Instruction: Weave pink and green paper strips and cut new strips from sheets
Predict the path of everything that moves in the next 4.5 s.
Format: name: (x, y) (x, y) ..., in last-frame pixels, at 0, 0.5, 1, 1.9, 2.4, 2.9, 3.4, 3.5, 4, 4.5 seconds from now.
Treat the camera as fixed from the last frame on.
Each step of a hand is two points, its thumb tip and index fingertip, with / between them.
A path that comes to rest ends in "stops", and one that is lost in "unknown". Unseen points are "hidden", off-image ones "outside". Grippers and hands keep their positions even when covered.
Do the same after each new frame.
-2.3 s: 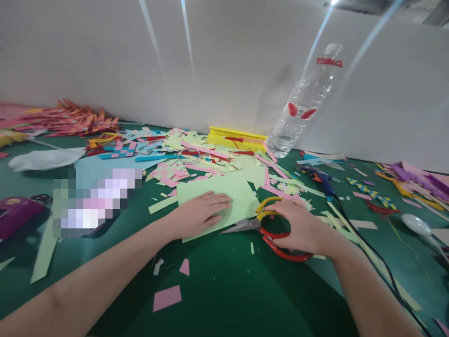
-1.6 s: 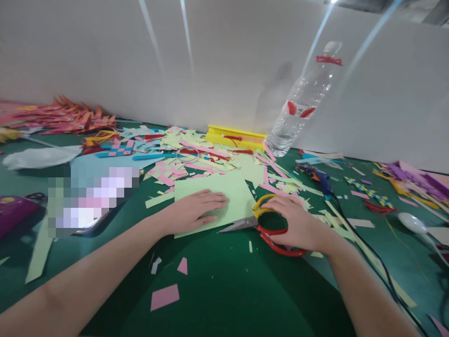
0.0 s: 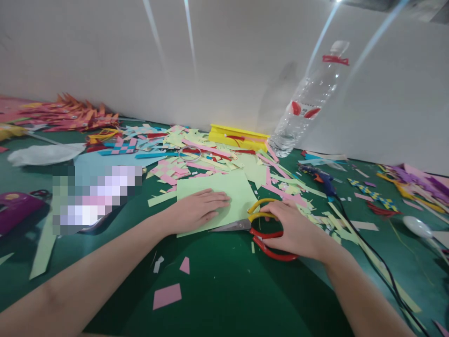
scissors with red and yellow handles: (254, 227) (258, 229) (257, 227) (247, 230) (251, 231) (246, 231) (242, 234) (241, 234) (236, 239) (239, 249)
left hand: (220, 213)/(233, 206) (223, 212)/(233, 206) (222, 214)/(231, 207) (221, 212)/(232, 206) (223, 210)/(228, 207) (222, 208)/(231, 206) (213, 207)/(232, 205) (215, 207)/(231, 206) (218, 206)/(232, 205) (219, 208)/(233, 206)
right hand: (261, 239)/(258, 218) (265, 239)/(261, 221) (265, 235)/(260, 219) (253, 239)/(250, 220) (259, 242)/(254, 223) (253, 241)/(250, 221) (248, 245)/(245, 224) (246, 244)/(244, 225) (241, 248)/(239, 230) (248, 260)/(241, 238)

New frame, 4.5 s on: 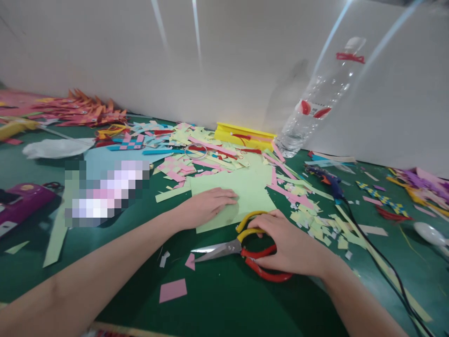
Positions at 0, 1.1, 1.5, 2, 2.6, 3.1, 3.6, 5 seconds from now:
scissors with red and yellow handles: (245, 248) (295, 196) (294, 194) (295, 195) (297, 195) stops
light green paper sheet: (232, 198) (233, 193) (232, 191) (229, 185) (227, 174) (223, 180) (232, 179) (239, 203)
left hand: (225, 206)/(238, 205) (224, 221)/(232, 217) (216, 209)/(230, 211) (223, 199)/(222, 200) (197, 175)/(198, 170) (204, 183)/(199, 171) (207, 181)/(209, 166) (225, 189)/(224, 193)
right hand: (254, 259)/(246, 236) (294, 199)/(306, 190) (292, 196)/(297, 186) (293, 192)/(296, 187) (296, 192)/(294, 185) (253, 217)/(243, 216) (241, 203)/(233, 191) (270, 188)/(277, 167)

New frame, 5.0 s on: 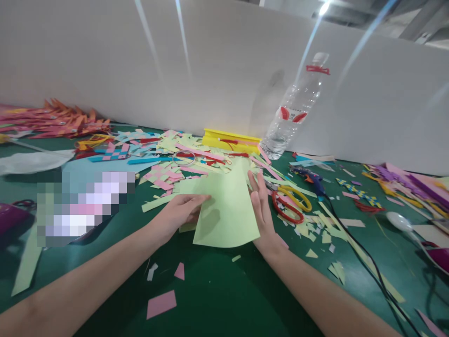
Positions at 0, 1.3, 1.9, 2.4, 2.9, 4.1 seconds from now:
light green paper sheet: (226, 208) (220, 189) (243, 179) (243, 179) (242, 179) (209, 160)
left hand: (212, 195)/(213, 199) (209, 195)/(199, 170) (215, 196)/(217, 212) (218, 198)/(217, 219) (224, 211)/(221, 226) (221, 209)/(220, 218)
right hand: (254, 191)/(261, 170) (218, 214)/(223, 194) (230, 201)/(231, 189) (230, 202)/(231, 193) (227, 205)/(230, 194) (220, 211)/(221, 211)

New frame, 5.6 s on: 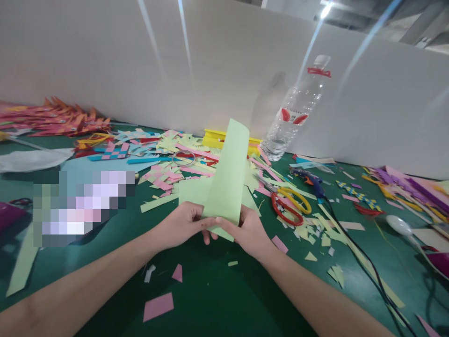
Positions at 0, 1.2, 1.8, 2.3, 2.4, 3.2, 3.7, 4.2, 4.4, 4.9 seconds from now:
light green paper sheet: (228, 181) (234, 191) (233, 195) (234, 197) (233, 197) (234, 197) (234, 205) (235, 209) (234, 209) (233, 216)
left hand: (225, 222)/(221, 230) (225, 233)/(217, 247) (226, 234)/(215, 250) (224, 238)/(214, 249) (225, 238)/(216, 249) (224, 238)/(220, 248) (223, 247)/(222, 257) (221, 248)/(218, 260) (222, 250)/(217, 261) (221, 256)/(217, 268)
right hand: (216, 218)/(216, 214) (231, 200)/(234, 223) (238, 195)/(243, 211) (244, 195)/(241, 212) (243, 195)/(241, 212) (240, 197)/(238, 211) (241, 194)/(238, 201) (246, 190)/(242, 201) (246, 190)/(241, 196) (246, 189)/(244, 186)

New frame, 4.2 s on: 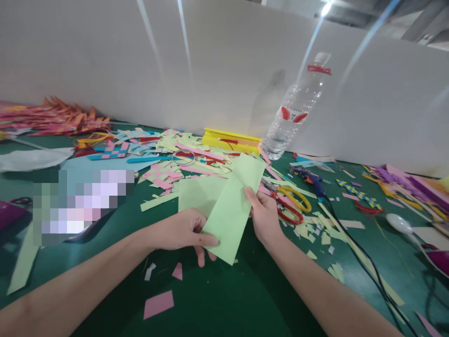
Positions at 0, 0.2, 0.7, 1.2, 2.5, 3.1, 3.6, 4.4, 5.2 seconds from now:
light green paper sheet: (234, 207) (233, 208) (232, 214) (231, 221) (226, 245) (226, 262) (227, 262) (228, 259) (225, 246)
left hand: (221, 246)/(218, 258) (221, 248)/(217, 259) (221, 254)/(217, 266) (217, 262)/(215, 272) (223, 215)/(221, 228) (217, 212)/(205, 220) (218, 212)/(210, 221) (216, 211)/(211, 219) (210, 198)/(203, 207)
right hand: (246, 188)/(242, 199) (245, 188)/(241, 194) (246, 188)/(244, 184) (252, 185)/(249, 184) (239, 191)/(240, 197) (226, 204)/(232, 211) (225, 205)/(235, 211) (230, 198)/(228, 199) (224, 205)/(225, 209)

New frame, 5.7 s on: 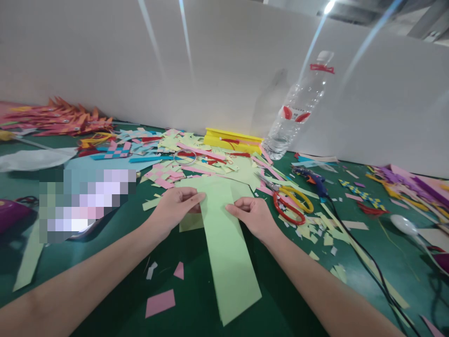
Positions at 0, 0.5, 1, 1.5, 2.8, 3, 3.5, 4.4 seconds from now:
light green paper sheet: (227, 244) (224, 232) (225, 231) (225, 231) (204, 196) (195, 188) (176, 198) (181, 214)
left hand: (211, 197)/(205, 204) (206, 189)/(203, 195) (203, 186)/(201, 193) (213, 201)/(207, 206) (190, 178)/(191, 183) (184, 174)/(184, 179) (184, 169)/(185, 171) (213, 228)/(220, 205)
right hand: (224, 209)/(230, 214) (224, 207)/(224, 212) (224, 206)/(226, 213) (225, 204)/(228, 212) (224, 206)/(225, 211) (224, 206)/(226, 211) (274, 188)/(271, 182) (284, 197)/(287, 188)

